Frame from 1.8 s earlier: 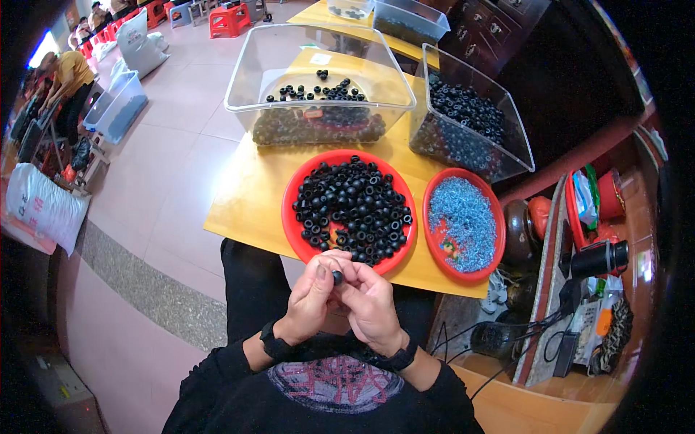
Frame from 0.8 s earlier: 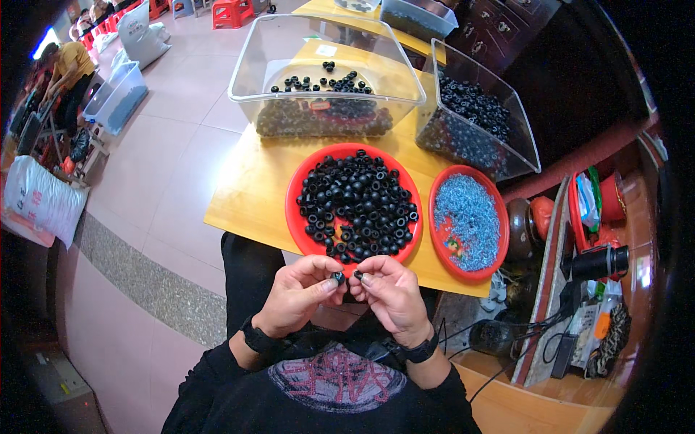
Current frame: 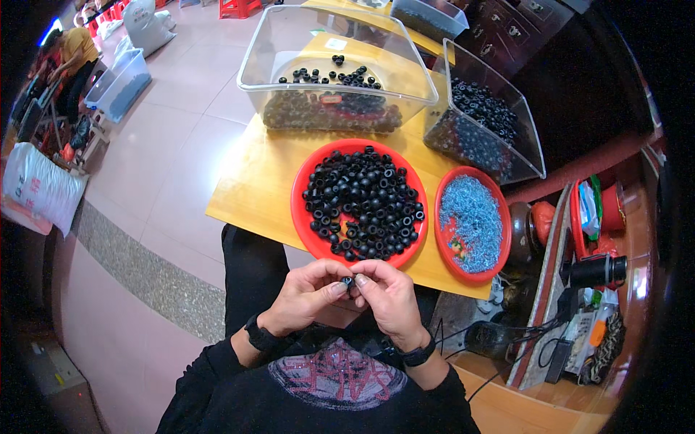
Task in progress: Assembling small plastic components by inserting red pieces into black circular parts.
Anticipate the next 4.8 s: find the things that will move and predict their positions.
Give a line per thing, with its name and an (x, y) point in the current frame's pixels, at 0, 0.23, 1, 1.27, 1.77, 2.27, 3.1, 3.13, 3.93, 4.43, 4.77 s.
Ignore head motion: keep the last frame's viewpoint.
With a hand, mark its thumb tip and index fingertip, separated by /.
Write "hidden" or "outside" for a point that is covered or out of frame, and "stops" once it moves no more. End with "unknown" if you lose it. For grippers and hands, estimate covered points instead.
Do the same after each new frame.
black round plastic shell: (346, 282) (344, 281) (346, 283) (347, 284) (349, 292) (348, 294) (347, 299) (348, 298) hidden hidden (358, 282)
left hand: (343, 287)/(352, 275) (340, 286)/(347, 273) (342, 289)/(347, 272) (343, 292)/(348, 280) (338, 298)/(346, 287) (341, 301)/(348, 289) (340, 302)/(353, 291) (340, 301)/(353, 290) (372, 307)/(380, 285) (363, 298)/(372, 282) (348, 289)/(359, 268)
right hand: (357, 279)/(351, 270) (361, 278)/(357, 268) (363, 290)/(363, 281) (362, 290)/(363, 284) (359, 295)/(356, 291) (362, 297)/(361, 294) (353, 303)/(342, 287) (353, 304)/(340, 286) (349, 309)/(339, 307) (352, 304)/(340, 309) (374, 286)/(348, 270)

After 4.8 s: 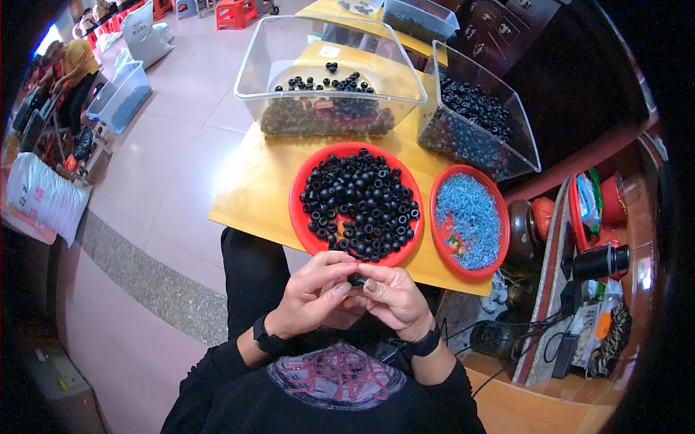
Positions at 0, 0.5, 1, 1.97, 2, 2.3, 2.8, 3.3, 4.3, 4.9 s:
black round plastic shell: (355, 280) (348, 280) (347, 279) (348, 276) (348, 276) (350, 281) (344, 285) (350, 295) hidden hidden
left hand: (346, 286)/(356, 265) (345, 286)/(350, 271) (344, 283)/(349, 272) (344, 282)/(348, 268) (343, 283)/(348, 268) (340, 288)/(347, 273) (335, 293)/(345, 281) (344, 299)/(350, 287) (360, 291)/(369, 276) (365, 293)/(372, 279)
right hand: (371, 282)/(346, 268) (360, 279)/(353, 269) (363, 284)/(360, 271) (364, 279)/(365, 270) (364, 279)/(365, 271) (364, 287)/(363, 278) (356, 288)/(355, 284) (357, 294)/(341, 276) (346, 299)/(336, 306) (342, 304)/(336, 304)

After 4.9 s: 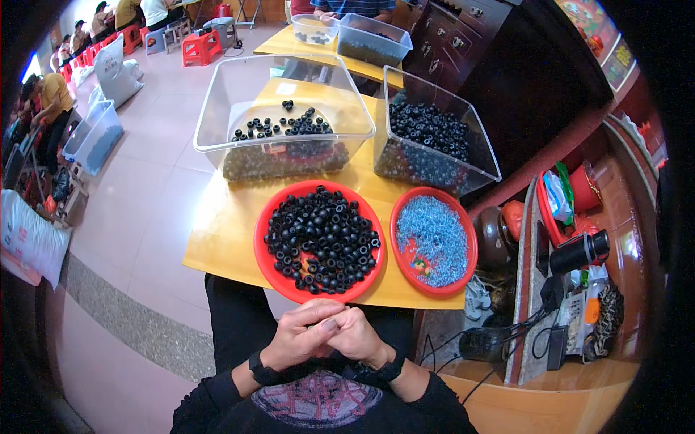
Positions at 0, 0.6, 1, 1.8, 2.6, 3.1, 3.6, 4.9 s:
black round plastic shell: hidden hidden hidden hidden (311, 271) (309, 295) (311, 310) (285, 302)
small bluish metal spring: hidden hidden hidden hidden hidden (415, 262) (321, 308) hidden
left hand: (334, 323)/(340, 309) (299, 309)/(305, 293) (281, 301)/(283, 291) (316, 278)/(326, 264) (308, 280)/(313, 265) (305, 301)/(307, 284) (300, 310)/(307, 296) (281, 311)/(286, 294)
right hand: (314, 335)/(308, 335) (345, 299)/(333, 290) (426, 210)/(418, 198) (384, 281)/(388, 296) (424, 264)/(416, 259) (418, 266)/(418, 263) (328, 309)/(328, 303) (324, 257)/(322, 257)

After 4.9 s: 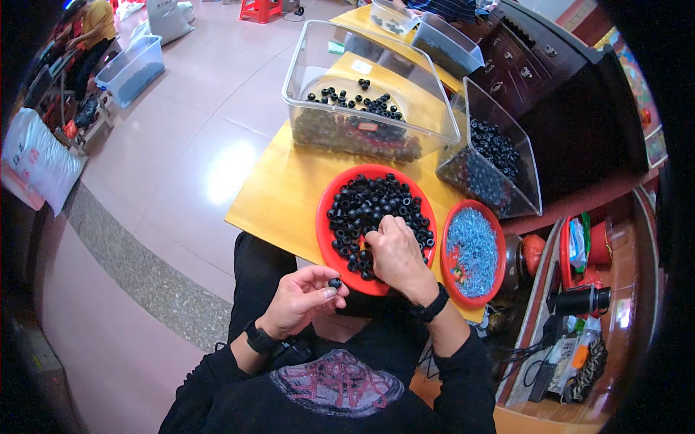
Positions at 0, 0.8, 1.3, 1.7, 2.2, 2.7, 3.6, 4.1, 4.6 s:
black round plastic shell: (335, 283) (360, 296) (365, 294) (367, 298) (366, 301) (368, 304) (365, 316) (370, 323) (377, 314)
left hand: (329, 292)/(337, 275) (352, 299)/(364, 288) (359, 295)/(371, 285) (358, 299)/(367, 285) (361, 307)/(365, 292) (362, 311)/(368, 294) (355, 319)/(368, 309) (358, 326)/(375, 315) (372, 326)/(383, 306)
right hand: (378, 245)/(376, 245) (368, 298)/(367, 294) (375, 300)/(374, 290) (386, 304)/(385, 293) (383, 309)/(384, 297) (385, 308)/(387, 302) (377, 313)/(374, 311) (378, 322)/(357, 309) (371, 326)/(353, 314)

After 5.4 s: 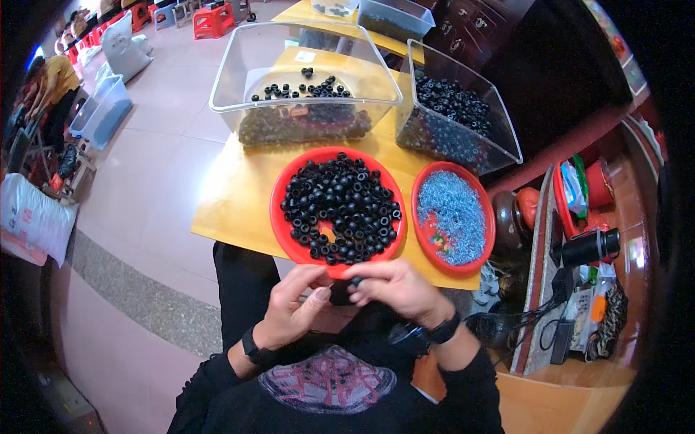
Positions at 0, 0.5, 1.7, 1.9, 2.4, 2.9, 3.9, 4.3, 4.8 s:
small bluish metal spring: hidden hidden hidden hidden hidden (401, 262) (369, 279) (364, 275) (342, 273)
left hand: (327, 292)/(325, 272) (309, 263)/(311, 251) (325, 238)/(332, 234) (324, 239)/(330, 237) (315, 246)/(326, 231) (304, 262)/(306, 250) (317, 260)/(308, 254) (328, 275)/(333, 261) (336, 281)/(343, 265)
right hand: (362, 283)/(347, 274) (448, 188)/(444, 171) (435, 248)/(431, 242) (426, 245)/(422, 238) (436, 240)/(434, 237) (404, 266)/(404, 259) (375, 282)/(373, 275) (367, 280)/(366, 276) (351, 275)/(349, 268)

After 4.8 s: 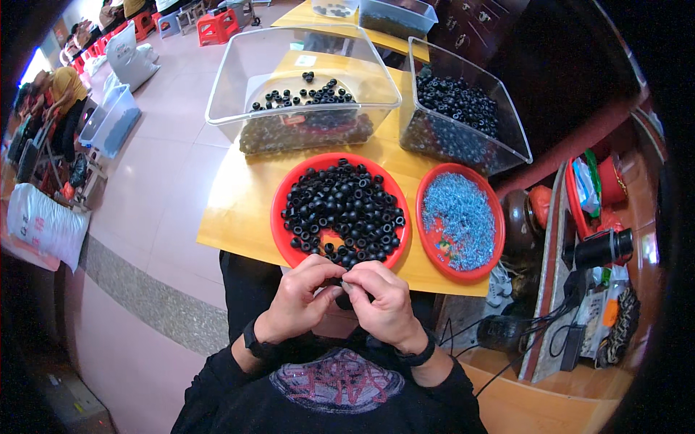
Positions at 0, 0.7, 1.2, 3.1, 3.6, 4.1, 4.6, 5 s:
left hand: (336, 289)/(343, 273) (337, 289)/(347, 262) (335, 288)/(343, 255) (331, 298)/(339, 279) stops
right hand: (351, 284)/(349, 277) (346, 284)/(347, 271) (341, 276)/(339, 269) (350, 292)/(350, 281) (351, 291)/(350, 283) (349, 293)/(348, 285) (348, 298)/(346, 287) (353, 295)/(347, 286)

